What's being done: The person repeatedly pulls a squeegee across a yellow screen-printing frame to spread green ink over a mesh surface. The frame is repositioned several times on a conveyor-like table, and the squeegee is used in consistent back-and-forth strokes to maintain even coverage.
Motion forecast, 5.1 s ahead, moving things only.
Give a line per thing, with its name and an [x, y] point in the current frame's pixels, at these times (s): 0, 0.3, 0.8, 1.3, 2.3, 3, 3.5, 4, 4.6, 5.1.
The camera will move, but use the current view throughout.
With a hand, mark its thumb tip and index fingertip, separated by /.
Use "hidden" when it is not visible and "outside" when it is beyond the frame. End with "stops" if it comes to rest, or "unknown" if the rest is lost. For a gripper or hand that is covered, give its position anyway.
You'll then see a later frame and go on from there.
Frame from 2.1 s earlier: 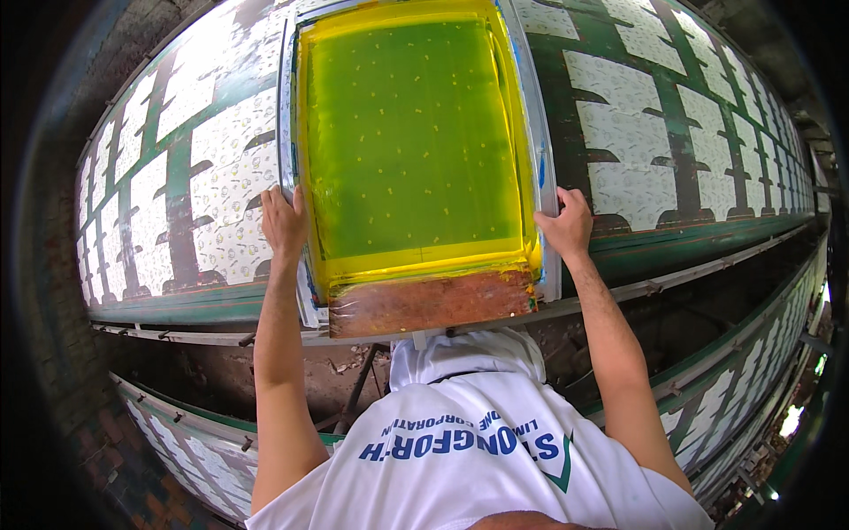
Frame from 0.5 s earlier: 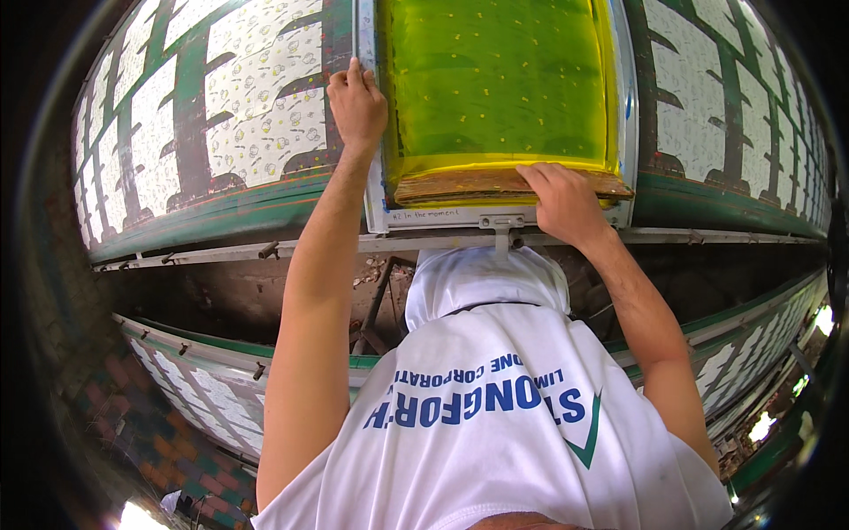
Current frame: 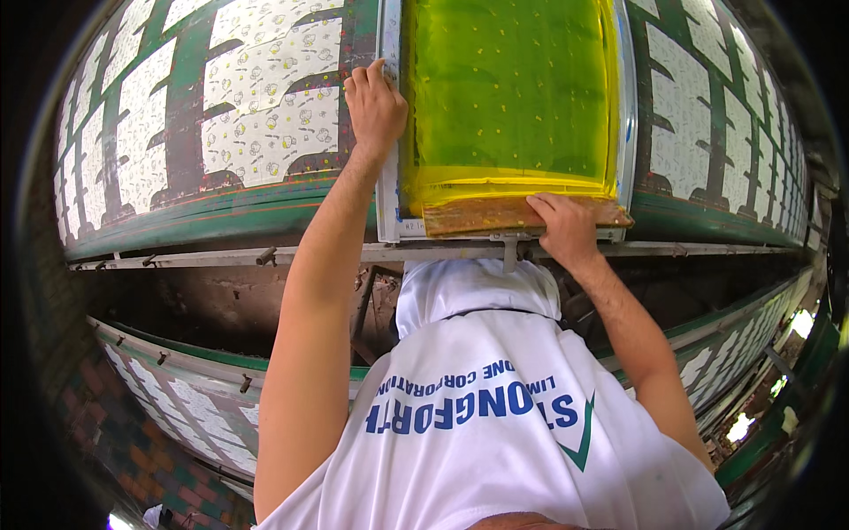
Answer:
metal screen-printing frame with yellow-green mesh: [509, 77] [508, 71] [504, 74] [502, 74] [505, 67] [515, 71] [514, 70] [527, 69] [534, 56] [652, 87]
wooden squeegee: [525, 215] [522, 126] outside outside [539, 7] [529, 194] [526, 208] [520, 224] [524, 233] [642, 225]
left hand: [385, 79]/[382, 60] [382, 88]/[380, 60] [369, 101]/[384, 64] [366, 99]/[381, 66] [366, 94]/[379, 66] [377, 79]/[386, 54] [386, 73]/[380, 55] [377, 77]/[364, 57] [364, 78]/[353, 60] [540, 70]/[532, 49]
right hand: [546, 221]/[533, 197] [541, 139]/[529, 115] outside outside [541, 9]/[540, 8] [543, 200]/[534, 183] [540, 219]/[532, 204] [601, 171]/[619, 148] [619, 163]/[636, 143] [693, 175]/[702, 160]

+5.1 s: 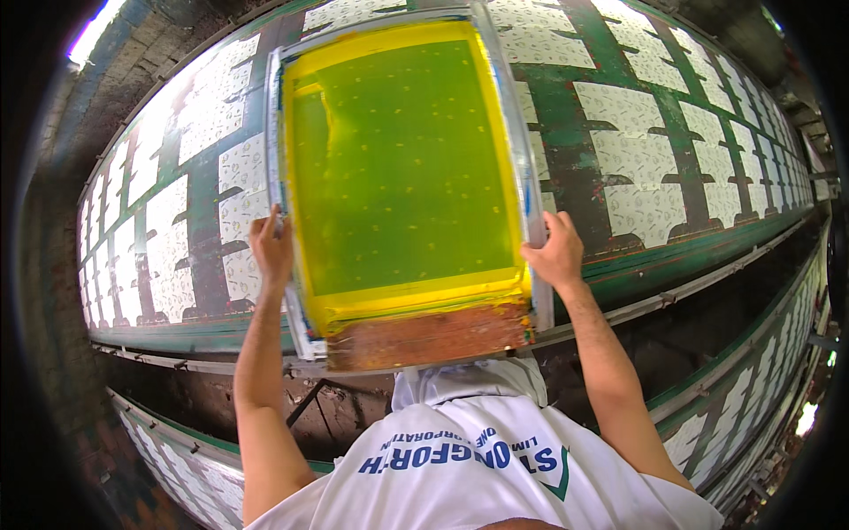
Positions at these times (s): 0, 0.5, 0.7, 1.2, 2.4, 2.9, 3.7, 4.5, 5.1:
metal screen-printing frame with yellow-green mesh: [402, 172] [473, 168] [473, 172] [473, 184] [471, 182] [471, 183] [469, 196] [473, 187] [473, 182]
wooden squeegee: [430, 337] [499, 327] [498, 327] [503, 326] [466, 95] [462, 85] [452, 128] [497, 300] [502, 330]
left hand: [286, 222]/[276, 207] [352, 218]/[340, 201] [357, 216]/[347, 200] [368, 211]/[360, 195] [370, 219]/[367, 199] [368, 221]/[366, 201] [357, 228]/[351, 203] [379, 209]/[366, 189] [366, 212]/[356, 194]
right hand: [527, 242]/[545, 213] [583, 242]/[597, 216] [581, 242]/[596, 216] [531, 339]/[518, 316] [471, 100]/[470, 94] [473, 87]/[458, 78] [468, 121]/[456, 122] [518, 304]/[501, 290] [513, 343]/[500, 322]

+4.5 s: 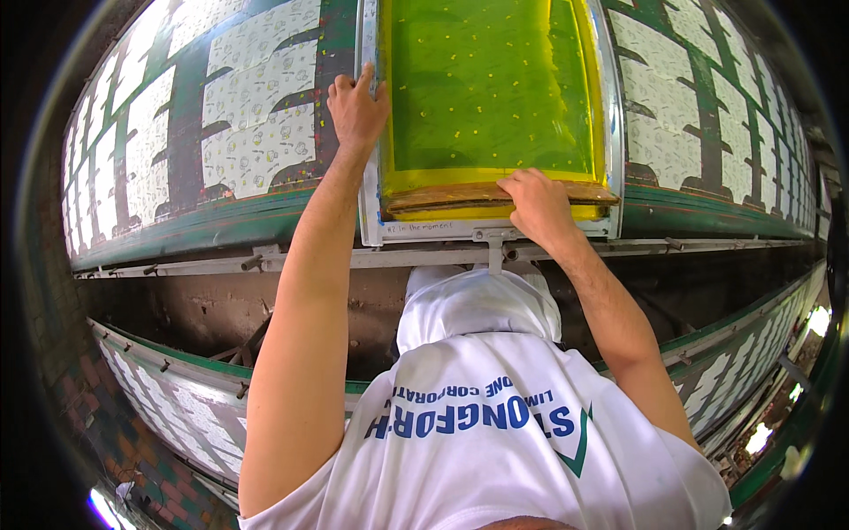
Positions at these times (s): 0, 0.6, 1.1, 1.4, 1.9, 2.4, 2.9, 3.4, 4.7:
metal screen-printing frame with yellow-green mesh: [488, 77] [488, 76] [495, 77] [496, 73] [556, 59] [650, 98] [650, 106] [639, 112] [649, 110]
wooden squeegee: [501, 196] [503, 229] [496, 233] [496, 234] [552, 227] [654, 229] [651, 229] [666, 228] [641, 37]
left hand: [382, 86]/[370, 65] [367, 89]/[358, 70] [358, 91]/[350, 72] [356, 95]/[348, 75] [387, 74]/[383, 52] [563, 95]/[556, 73] [565, 100]/[559, 79] [576, 96]/[571, 78] [577, 99]/[579, 82]
right hand: [523, 204]/[506, 186] [513, 247]/[502, 221] [600, 156]/[615, 142] [594, 161]/[610, 143] [644, 157]/[656, 141] [699, 178]/[705, 166] [695, 182]/[702, 170] [682, 241]/[681, 215] [643, 42]/[635, 33]

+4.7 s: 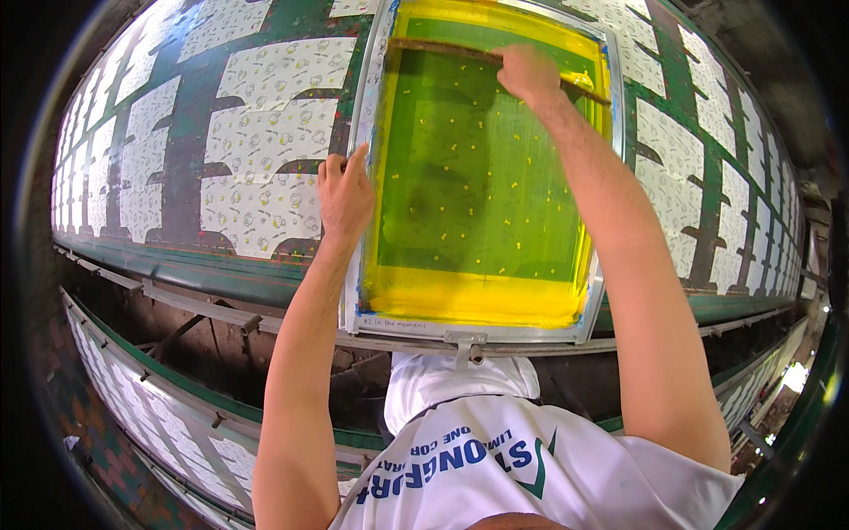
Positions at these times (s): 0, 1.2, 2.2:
wooden squeegee: [504, 62] [522, 84] [488, 306]
right hand: [504, 70]/[498, 58] [521, 90]/[525, 89] [502, 313]/[493, 295]

